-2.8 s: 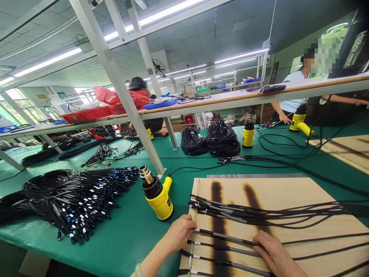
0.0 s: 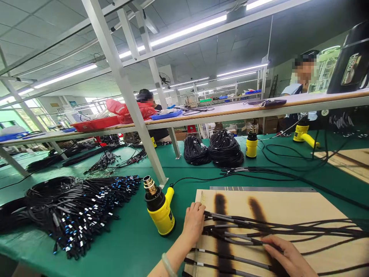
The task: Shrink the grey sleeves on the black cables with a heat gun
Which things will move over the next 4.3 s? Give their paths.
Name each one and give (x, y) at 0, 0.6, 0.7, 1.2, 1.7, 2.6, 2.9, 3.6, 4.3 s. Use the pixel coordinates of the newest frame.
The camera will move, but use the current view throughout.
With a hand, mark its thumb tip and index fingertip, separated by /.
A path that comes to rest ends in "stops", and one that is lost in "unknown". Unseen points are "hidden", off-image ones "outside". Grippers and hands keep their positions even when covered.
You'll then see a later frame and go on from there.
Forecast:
black cable with grey sleeve: (242, 237) (244, 244) (242, 240) (243, 244) (245, 246) stops
left hand: (201, 216)/(206, 213) (205, 239)/(210, 239) (203, 233)/(206, 236) (202, 241)/(205, 244) (199, 235)/(201, 243) (192, 242)/(195, 248) (194, 245)/(197, 250) (193, 246)/(198, 248) (195, 223)/(201, 223)
right hand: (264, 245)/(259, 247) (264, 251)/(262, 254) (258, 244)/(256, 247) (259, 247)/(259, 253) (261, 250)/(260, 255) (258, 250)/(257, 255) (266, 251)/(265, 254) (273, 254)/(272, 259) (261, 234)/(256, 230)

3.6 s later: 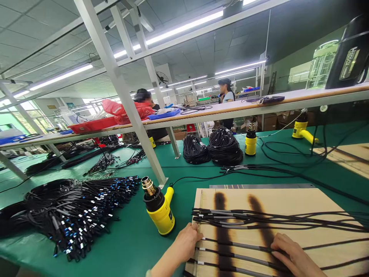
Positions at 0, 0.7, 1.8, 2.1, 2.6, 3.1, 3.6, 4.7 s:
black cable with grey sleeve: hidden hidden (237, 224) (238, 225) (238, 220) (241, 218) (240, 221) (243, 235)
left hand: (194, 245)/(199, 247) (196, 222)/(201, 222) (198, 237)/(211, 224) (199, 242)/(212, 234) (206, 237)/(220, 225) (216, 236)/(217, 234) (212, 233)/(213, 236) (193, 228)/(202, 229)
right hand: (273, 251)/(273, 255) (261, 231)/(256, 227) (266, 235)/(266, 239) (270, 231)/(268, 230) (270, 228)/(265, 224) (271, 227)/(267, 222) (270, 232)/(265, 229) (265, 238)/(265, 242)

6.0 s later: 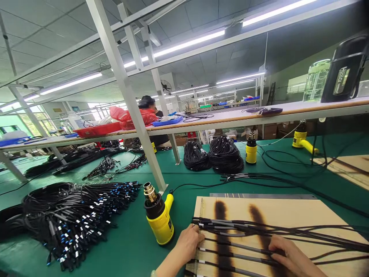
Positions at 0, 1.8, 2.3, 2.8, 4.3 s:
black cable with grey sleeve: (247, 247) hidden (240, 237) stops
black cable with grey sleeve: hidden hidden (229, 225) (232, 232) (236, 228)
left hand: (197, 243)/(200, 246) (211, 226)/(211, 221) (204, 224)/(206, 224) (197, 232)/(200, 237) (197, 235)/(199, 238)

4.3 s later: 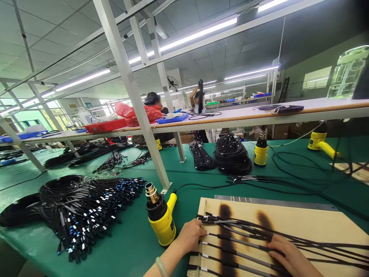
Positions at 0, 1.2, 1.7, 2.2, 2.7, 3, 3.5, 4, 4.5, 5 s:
black cable with grey sleeve: (246, 244) (251, 231) stops
black cable with grey sleeve: hidden (247, 220) (248, 217) (247, 228) (246, 232) stops
left hand: (200, 238)/(202, 241) (204, 217)/(208, 216) (209, 213)/(212, 218) (210, 216)/(213, 220) (202, 220)/(206, 222) (200, 221)/(203, 224) (197, 222)/(200, 226) (208, 225)/(210, 229) (210, 226)/(213, 229) (210, 225)/(212, 231)
right hand: (269, 249)/(267, 251) (281, 231)/(269, 223) (267, 234)/(259, 231) (267, 238)/(264, 238) (267, 239)/(265, 242) (264, 239)/(263, 242) (261, 239)/(260, 242) stops

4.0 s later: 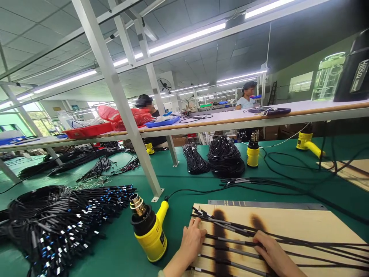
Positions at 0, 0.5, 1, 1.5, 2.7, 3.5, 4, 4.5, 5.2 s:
left hand: (201, 235)/(204, 240) (204, 237)/(207, 240) (204, 235)/(207, 242) (204, 234)/(206, 243) (202, 227)/(207, 226) (202, 207)/(205, 205) (200, 216)/(203, 218) (196, 224)/(200, 230) (196, 227)/(198, 230)
right hand: (258, 246)/(256, 249) (259, 245)/(256, 248) (259, 245)/(256, 247) (269, 248)/(266, 250) (268, 246)/(266, 247) (254, 236)/(247, 236) (251, 235)/(244, 235) (255, 238)/(249, 240) (255, 237)/(248, 240)

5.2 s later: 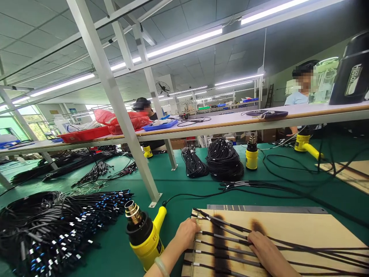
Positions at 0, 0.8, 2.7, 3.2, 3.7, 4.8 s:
left hand: (195, 234)/(197, 238) (194, 236)/(197, 238) (195, 224)/(199, 228) (194, 227)/(200, 229) (193, 226)/(195, 230) (193, 227)/(197, 231)
right hand: (256, 245)/(250, 247) (272, 245)/(262, 247) (254, 237)/(252, 240) (253, 237)/(249, 241) (253, 237)/(250, 240) (267, 239)/(261, 242)

